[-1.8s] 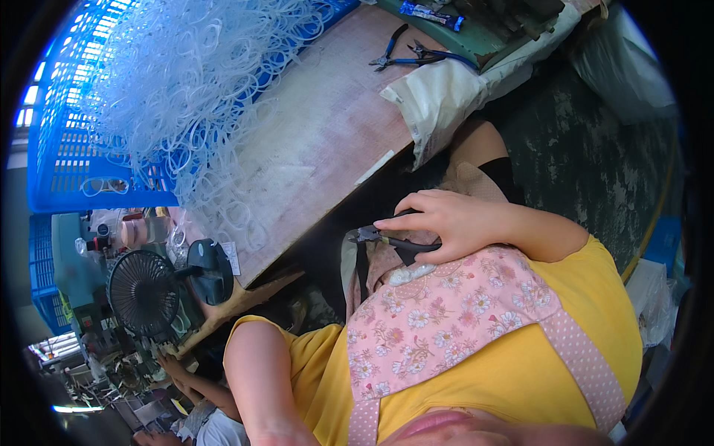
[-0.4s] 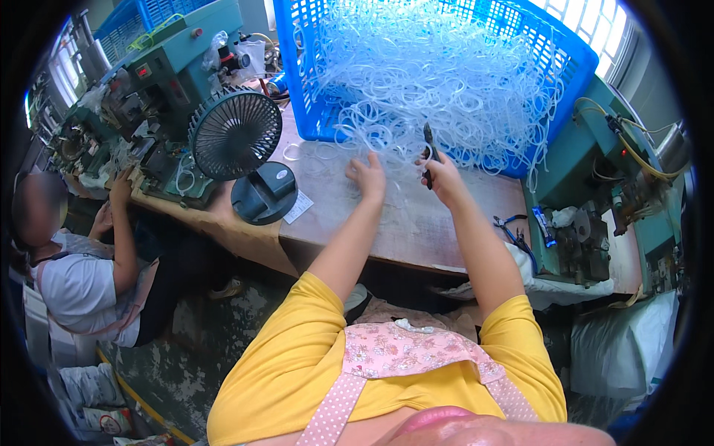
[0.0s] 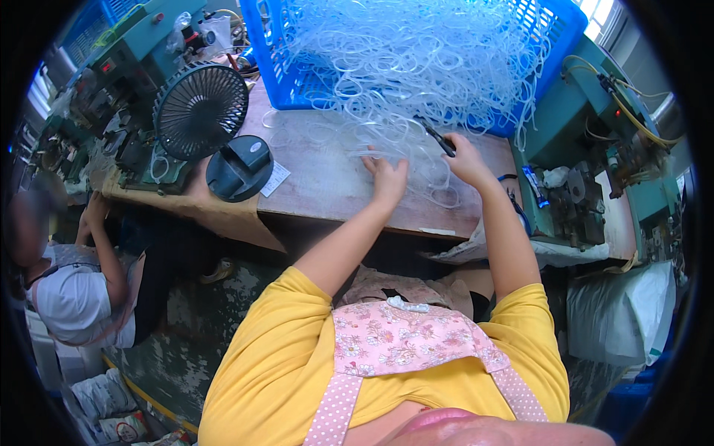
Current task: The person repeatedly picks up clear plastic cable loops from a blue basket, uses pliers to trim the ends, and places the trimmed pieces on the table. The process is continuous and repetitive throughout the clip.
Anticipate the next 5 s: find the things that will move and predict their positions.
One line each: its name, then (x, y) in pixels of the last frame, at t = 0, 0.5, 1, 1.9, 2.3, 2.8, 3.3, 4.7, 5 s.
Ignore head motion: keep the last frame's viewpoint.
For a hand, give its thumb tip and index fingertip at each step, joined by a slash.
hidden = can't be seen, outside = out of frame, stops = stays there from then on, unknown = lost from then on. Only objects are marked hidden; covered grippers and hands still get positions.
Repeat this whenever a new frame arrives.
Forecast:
black cutting pliers: (438, 137) (419, 217) (444, 199) (452, 197) (446, 196) (425, 197) (404, 262) (402, 259) (400, 258)
clear plastic eyeglass frame: hidden hidden hidden (369, 200) (376, 162) (351, 187) (364, 197) (358, 190) (363, 190)
left hand: (404, 156)/(376, 145) (374, 192)/(369, 178) (348, 172)/(346, 154) (372, 178)/(381, 182) (382, 181)/(379, 159) (356, 179)/(360, 179) (323, 181)/(364, 173) (351, 212)/(350, 162) (354, 209)/(356, 161)
right hand: (444, 155)/(445, 139) (430, 229)/(429, 207) (426, 209)/(428, 198) (436, 204)/(438, 195) (432, 199)/(434, 191) (433, 210)/(437, 191) (414, 287)/(407, 247) (415, 286)/(405, 248) (420, 281)/(403, 250)

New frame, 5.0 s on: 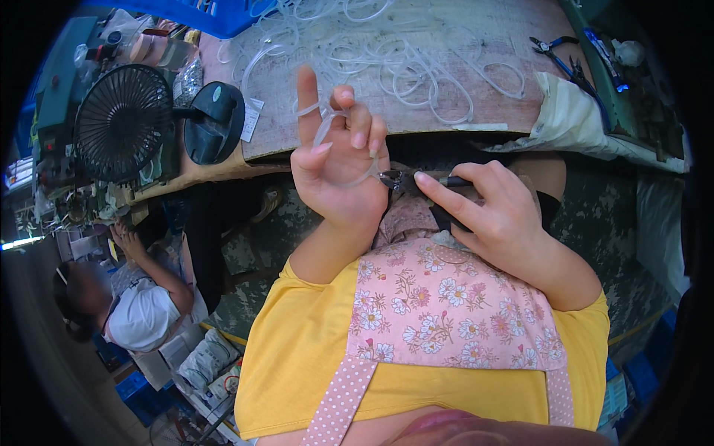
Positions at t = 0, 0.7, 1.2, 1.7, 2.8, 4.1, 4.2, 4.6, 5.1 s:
black cutting pliers: (424, 188) (463, 199) (486, 189) (443, 169) (436, 180) (428, 197) (428, 197) (473, 196) (458, 201)
clear plastic eyeglass frame: (326, 111) (404, 137) hidden hidden hidden hidden hidden hidden hidden
clear plastic eyeglass frame: hidden hidden (379, 36) (344, 82) (372, 85) (324, 113) (321, 114) (438, 166) hidden
left hand: (316, 151)/(302, 70) (395, 164)/(416, 109) (383, 58)/(383, 52) (316, 90)/(330, 43) (349, 85)/(381, 43) (284, 109)/(335, 54) (281, 111)/(331, 54) (413, 154)/(403, 101) (333, 57)/(334, 41)
right hand: (461, 214)/(423, 182) (473, 223)/(453, 182) (482, 227)/(484, 164) (459, 213)/(445, 146) (473, 207)/(441, 170) (466, 234)/(431, 194) (466, 234)/(431, 195) (490, 237)/(469, 179) (476, 240)/(458, 185)

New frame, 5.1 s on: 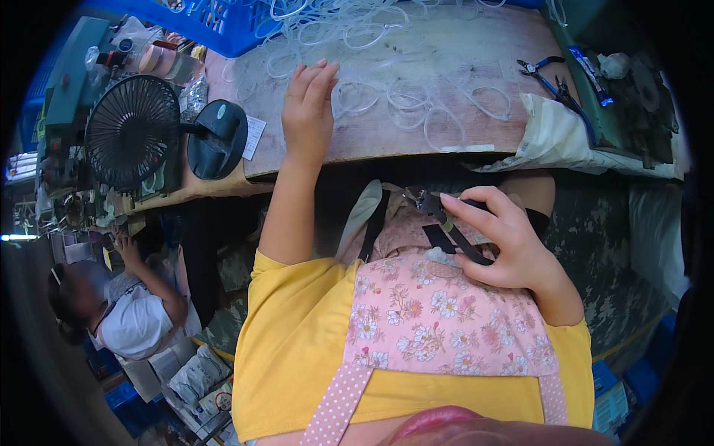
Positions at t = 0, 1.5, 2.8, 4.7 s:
black cutting pliers: (445, 217) (446, 186) (426, 219) (422, 200)
clear plastic eyeglass frame: (324, 80) (370, 122) (374, 138) hidden
clear plastic eyeglass frame: (428, 108) (428, 108) (428, 108) (374, 121)
left hand: (333, 83)/(334, 68) (342, 138)/(375, 82) (356, 131)/(379, 93) (348, 148)/(372, 85)
right hand: (464, 253)/(445, 202) (457, 227)/(441, 175) (459, 254)/(430, 213) (457, 223)/(423, 195)

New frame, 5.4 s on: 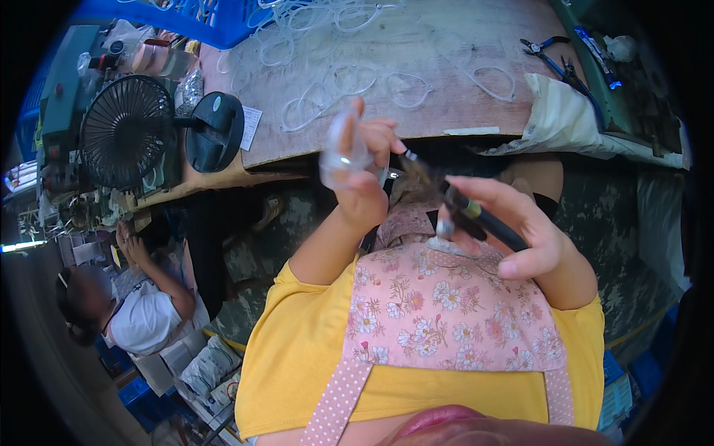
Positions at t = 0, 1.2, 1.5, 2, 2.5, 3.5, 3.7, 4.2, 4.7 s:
black cutting pliers: (452, 198) (430, 194) (424, 193) (454, 203) (457, 201) (421, 190) (421, 192) (433, 190) (420, 187)
clear plastic eyeglass frame: (344, 151) (346, 119) (357, 120) hidden hidden hidden hidden hidden hidden
clear plastic eyeglass frame: hidden hidden hidden hidden (264, 91) (316, 102) (310, 107) (337, 100) (346, 98)
left hand: (347, 213)/(342, 88) (291, 97)/(379, 65) (306, 99)/(383, 74) (319, 95)/(306, 78) (266, 109)/(259, 111) (305, 147)/(302, 66) (306, 152)/(297, 69) (314, 135)/(333, 58) (321, 131)/(347, 59)
right hand: (489, 273)/(443, 187) (459, 222)/(428, 184) (459, 219)/(424, 189) (470, 234)/(447, 186) (475, 234)/(454, 184) (455, 227)/(421, 186) (455, 228)/(420, 188) (457, 222)/(429, 182) (460, 214)/(423, 185)

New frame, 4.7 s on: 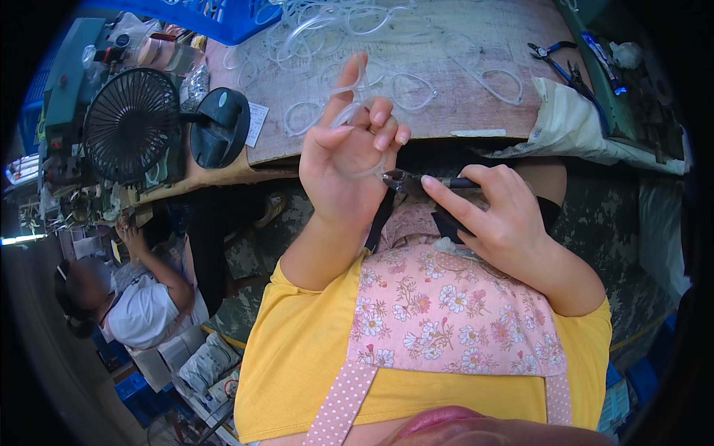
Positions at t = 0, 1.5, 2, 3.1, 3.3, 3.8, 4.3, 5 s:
black cutting pliers: (427, 187) (406, 192) (458, 158) (429, 194) (452, 193) (467, 192) (456, 195) (435, 182)
clear plastic eyeglass frame: (357, 96) (369, 130) (346, 104) (377, 115) (377, 116) (437, 186) hidden hidden
clear plastic eyeglass frame: (317, 105) (317, 105) (317, 105) (317, 105) (317, 105) (323, 100) (282, 94) (333, 103)
left hand: (331, 128)/(358, 57) (331, 112)/(383, 94) (332, 117)/(332, 73) (362, 107)/(397, 69) (363, 105)/(395, 67) (343, 113)/(337, 97) (290, 114)/(294, 94) (268, 101)/(345, 52)
right hand: (466, 215)/(431, 185) (441, 225)/(397, 182) (465, 215)/(452, 139) (469, 215)/(430, 187) (466, 220)/(441, 175) (480, 227)/(464, 176) (473, 229)/(454, 179) (460, 219)/(435, 170)

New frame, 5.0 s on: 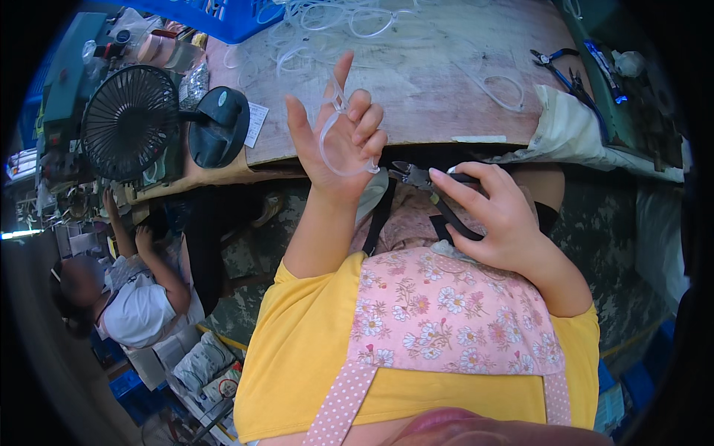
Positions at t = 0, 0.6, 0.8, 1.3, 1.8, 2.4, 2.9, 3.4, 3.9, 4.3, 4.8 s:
black cutting pliers: (435, 187) (423, 193) (423, 192) (429, 198) (460, 198) (424, 197) (455, 185) (468, 190) (467, 185) (429, 195) (436, 216)
clear plastic eyeglass frame: (336, 106) (328, 115) (346, 112) (370, 111) (355, 136) (332, 119) (381, 120) (441, 198) hidden hidden hidden
clear plastic eyeglass frame: hidden hidden hidden hidden hidden hidden hidden hidden (332, 107) (365, 122) (393, 124)
left hand: (270, 102)/(348, 55) (254, 134)/(323, 57) (272, 114)/(355, 52) (299, 89)/(399, 53) (384, 154)/(354, 91) (304, 119)/(338, 65) (363, 92)/(417, 74) (381, 113)/(369, 83) (348, 105)/(337, 107) (365, 133)/(343, 96) (360, 143)/(380, 93)
right hand: (459, 224)/(436, 176) (455, 227)/(423, 191) (465, 217)/(428, 190) (469, 231)/(436, 195) (499, 271)/(442, 185) (459, 231)/(427, 194) (466, 225)/(447, 179) (480, 225)/(468, 178) (473, 228)/(465, 169) (456, 228)/(432, 185) (467, 255)/(436, 202)

